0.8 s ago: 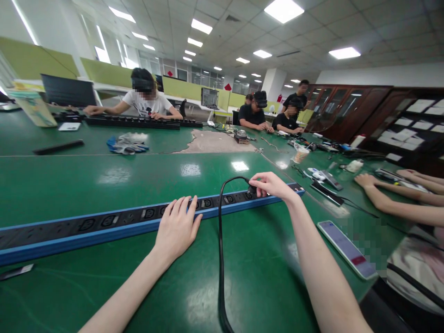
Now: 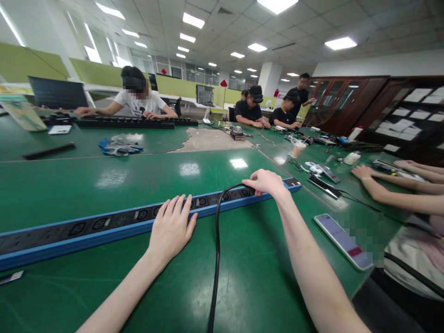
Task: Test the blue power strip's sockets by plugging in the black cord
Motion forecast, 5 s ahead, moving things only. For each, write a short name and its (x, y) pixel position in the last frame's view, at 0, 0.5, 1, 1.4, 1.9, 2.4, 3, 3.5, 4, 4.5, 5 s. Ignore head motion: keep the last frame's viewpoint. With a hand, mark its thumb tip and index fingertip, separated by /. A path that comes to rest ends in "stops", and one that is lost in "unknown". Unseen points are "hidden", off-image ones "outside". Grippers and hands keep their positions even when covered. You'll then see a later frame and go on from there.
black power cord with plug: (218, 240) (225, 248) (284, 242) (301, 240) (291, 246) (290, 243) (288, 246) (288, 247) (291, 241) stops
left hand: (196, 216)/(194, 196) (195, 215)/(194, 196) (196, 216)/(195, 196) (196, 215)/(194, 196) (244, 209)/(246, 191) (241, 212)/(245, 192) stops
right hand: (243, 180)/(251, 188) (241, 183)/(248, 185) (270, 166)/(268, 164) (271, 183)/(268, 181) (260, 183)/(262, 182) (255, 183)/(262, 188) (251, 185)/(259, 192) stops

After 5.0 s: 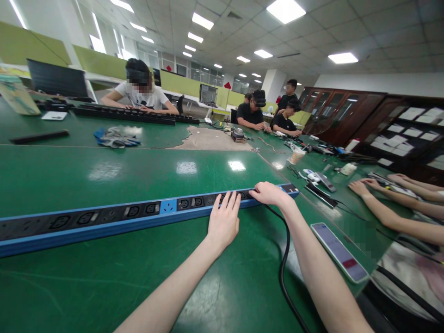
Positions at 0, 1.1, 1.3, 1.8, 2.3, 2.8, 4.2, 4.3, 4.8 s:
black power cord with plug: (287, 251) (299, 243) (303, 248) (299, 253) (296, 259) stops
right hand: (251, 190)/(258, 195) (275, 171)/(279, 179) (285, 176)/(290, 183) (278, 186)/(283, 187) (277, 187)/(280, 186) (277, 190)/(279, 187) (276, 189)/(280, 188) stops

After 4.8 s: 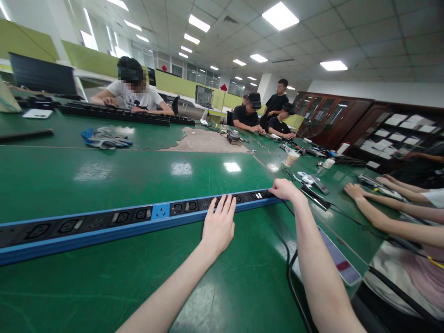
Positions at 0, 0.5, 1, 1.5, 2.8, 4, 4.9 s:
right hand: (270, 190)/(275, 192) (271, 186)/(275, 190) (285, 185)/(288, 187) (281, 190)/(284, 189) stops

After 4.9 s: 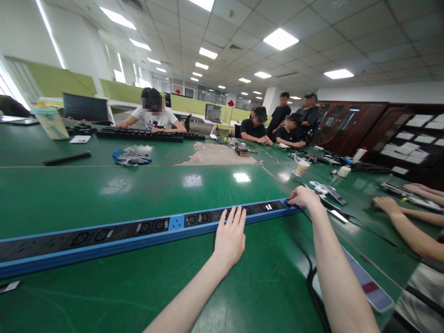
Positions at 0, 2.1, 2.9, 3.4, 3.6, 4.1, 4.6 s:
black power cord with plug: (311, 275) hidden hidden (310, 275) (310, 275) (311, 273) (316, 251)

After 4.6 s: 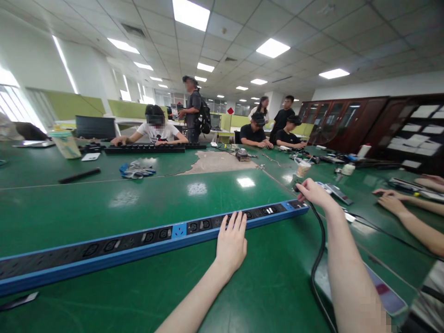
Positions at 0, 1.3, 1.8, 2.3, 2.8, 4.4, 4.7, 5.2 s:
black power cord with plug: (321, 253) (305, 256) (323, 239) (307, 244) (236, 255) (255, 251) stops
right hand: (297, 186)/(300, 190) (294, 198)/(293, 196) (297, 172)/(299, 170) (286, 176)/(290, 174) (297, 194)/(302, 197) (291, 199)/(295, 197) stops

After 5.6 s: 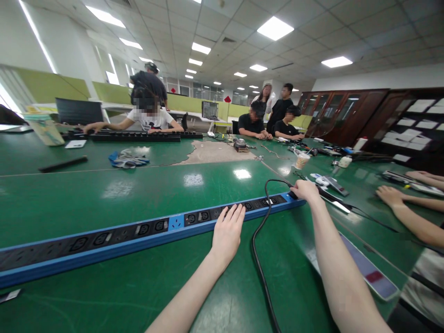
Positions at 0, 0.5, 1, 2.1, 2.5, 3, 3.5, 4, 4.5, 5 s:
black power cord with plug: (253, 240) (254, 239) (255, 238) (261, 239) (263, 238) (263, 237) (259, 240) (261, 239) (262, 238) hidden
right hand: (292, 188)/(296, 190) (292, 188)/(297, 189) (291, 187)/(297, 189) (302, 185)/(306, 187) (302, 186)/(306, 187) (300, 187)/(306, 188) (303, 189)/(306, 186) (301, 190)/(304, 186) (300, 191)/(303, 186) unknown

